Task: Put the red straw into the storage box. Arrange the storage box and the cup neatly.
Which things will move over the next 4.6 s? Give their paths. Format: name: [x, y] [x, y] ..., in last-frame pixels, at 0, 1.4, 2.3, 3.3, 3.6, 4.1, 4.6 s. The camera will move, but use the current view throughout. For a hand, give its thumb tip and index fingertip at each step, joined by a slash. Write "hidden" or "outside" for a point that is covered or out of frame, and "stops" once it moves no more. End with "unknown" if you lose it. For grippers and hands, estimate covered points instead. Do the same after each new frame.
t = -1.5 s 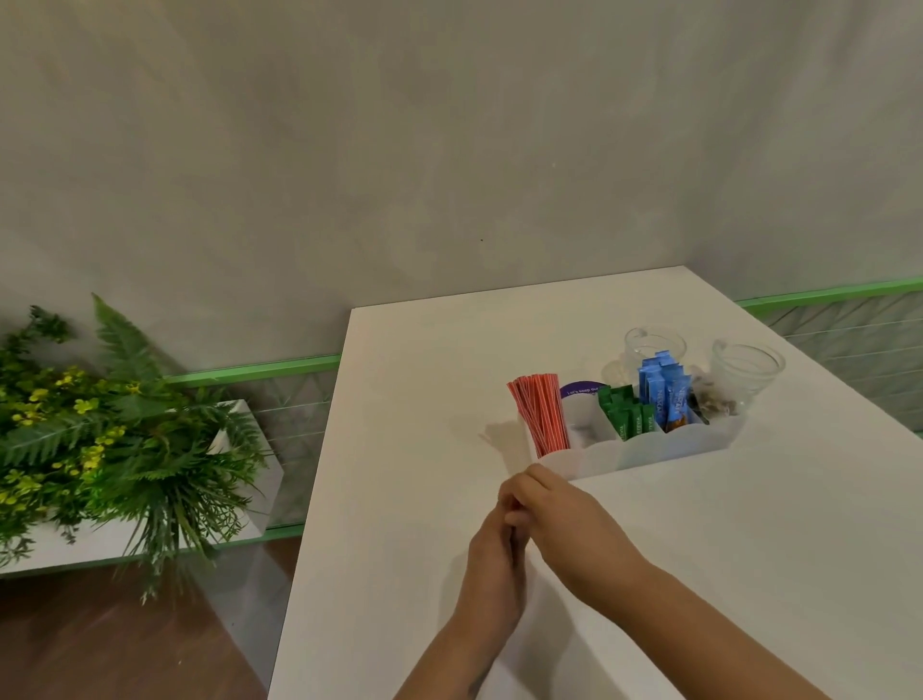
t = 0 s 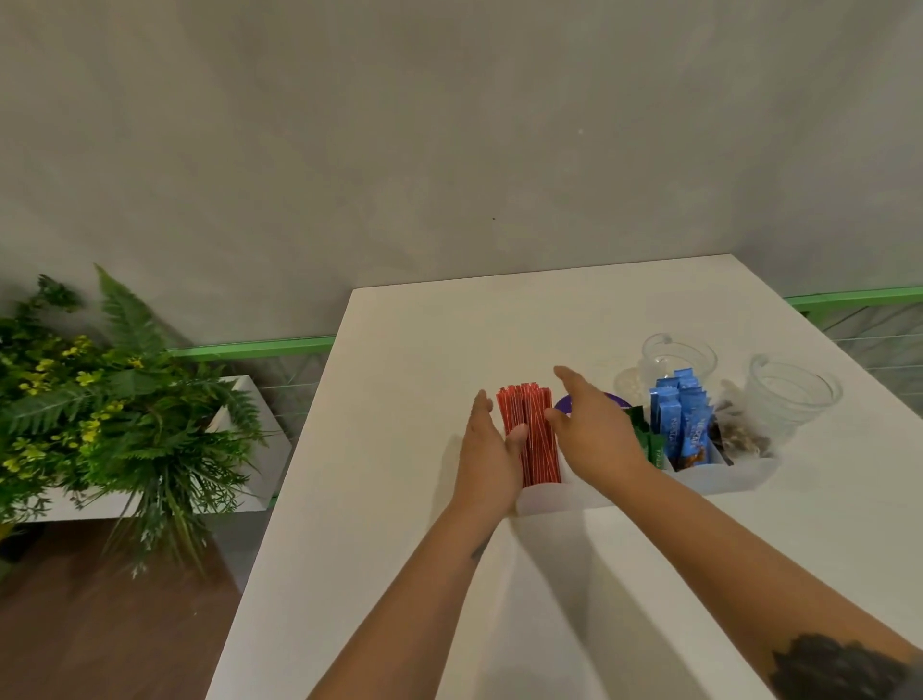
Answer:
white storage box with straws and sachets: [645, 465] [632, 467] [531, 436] [522, 433] stops
clear glass cup: [676, 362] [676, 362] [676, 362] [676, 362] [676, 362] [681, 366] [697, 397]
left hand: [518, 421]/[483, 386] [536, 490]/[507, 450] [442, 440]/[428, 414] [744, 521]/[715, 459] [726, 418]/[648, 393] [703, 387]/[660, 382] [725, 419]/[652, 388]
right hand: [547, 404]/[553, 361] [726, 511]/[757, 446] [630, 482]/[652, 415] [792, 486]/[851, 438] [772, 447]/[834, 390] [762, 417]/[811, 372] [753, 431]/[793, 389]

